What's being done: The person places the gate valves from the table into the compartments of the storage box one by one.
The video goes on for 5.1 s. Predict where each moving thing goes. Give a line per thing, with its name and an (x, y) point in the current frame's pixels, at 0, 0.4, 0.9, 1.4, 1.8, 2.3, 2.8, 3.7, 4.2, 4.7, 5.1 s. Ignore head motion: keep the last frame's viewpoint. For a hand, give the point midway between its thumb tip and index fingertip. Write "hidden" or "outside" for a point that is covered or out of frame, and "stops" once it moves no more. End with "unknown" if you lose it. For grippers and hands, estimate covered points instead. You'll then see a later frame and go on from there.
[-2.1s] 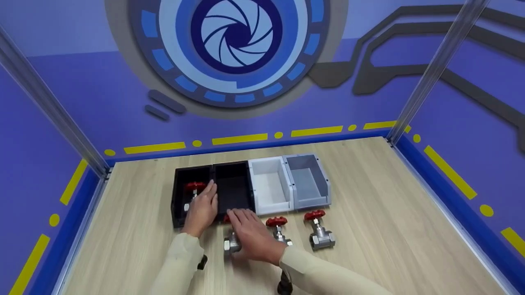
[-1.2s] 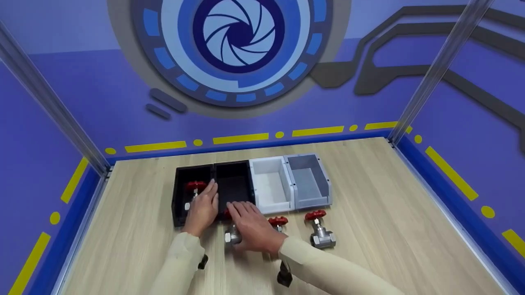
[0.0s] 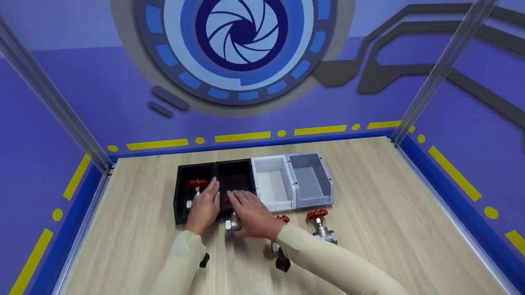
silver gate valve with red handwheel: (234, 216) (234, 213) (233, 210) (233, 205) (234, 202) (235, 196) (233, 193) stops
right hand: (234, 215) (234, 212) (234, 208) (234, 204) (235, 200) (236, 195) (235, 192) stops

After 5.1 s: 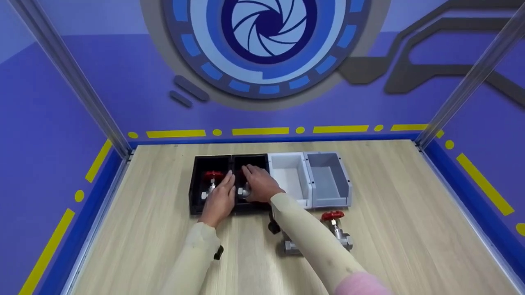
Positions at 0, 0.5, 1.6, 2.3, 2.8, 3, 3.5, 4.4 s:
right hand: (248, 184) (248, 185) (246, 184) (249, 184) (255, 188) (259, 190) (265, 192) (284, 198)

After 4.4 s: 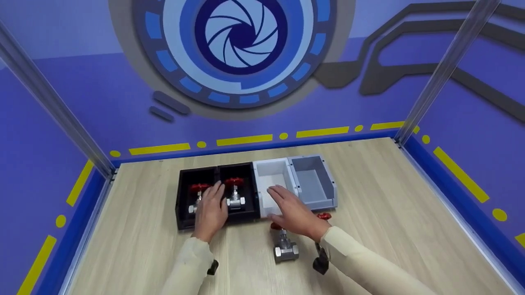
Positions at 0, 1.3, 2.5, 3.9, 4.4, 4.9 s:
left hand: (228, 194) (260, 192) (266, 192) stops
right hand: (271, 204) (283, 238) (283, 244) (281, 241) stops

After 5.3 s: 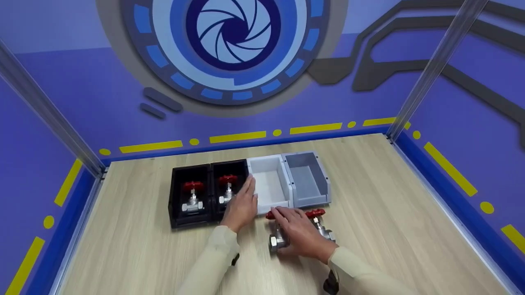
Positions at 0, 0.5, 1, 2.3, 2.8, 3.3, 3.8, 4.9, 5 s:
silver gate valve with red handwheel: (278, 233) (277, 229) (277, 225) (275, 214) (274, 210) (274, 207) (273, 205) (271, 197) (272, 197)
right hand: (277, 231) (276, 228) (275, 224) (274, 214) (273, 211) (274, 207) (273, 205) (272, 198) (272, 198)

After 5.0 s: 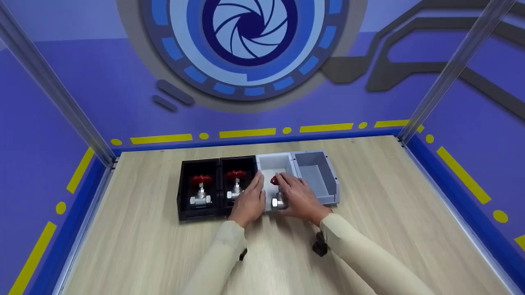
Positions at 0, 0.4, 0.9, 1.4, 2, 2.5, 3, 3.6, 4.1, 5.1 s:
silver gate valve with red handwheel: (280, 195) (279, 193) (279, 189) (279, 185) (277, 182) (276, 182) stops
right hand: (280, 195) (279, 193) (280, 189) (280, 186) (278, 183) (277, 183) (272, 184) stops

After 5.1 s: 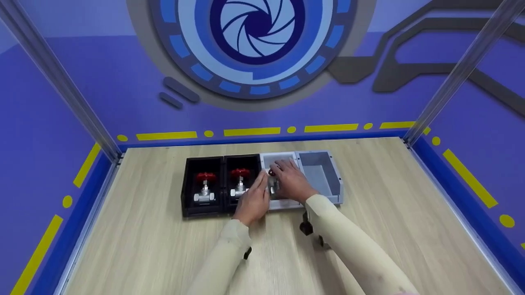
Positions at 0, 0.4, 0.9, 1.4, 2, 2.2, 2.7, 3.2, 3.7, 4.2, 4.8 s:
left hand: (271, 184) (271, 184) (271, 185) (271, 184) (271, 184) (271, 184) (272, 184) (283, 185) (297, 188) (305, 187) (307, 186)
right hand: (275, 182) (278, 178) (282, 179) (290, 182) (298, 189) (303, 191) (313, 197) (319, 207) (322, 216) (326, 230) (327, 232)

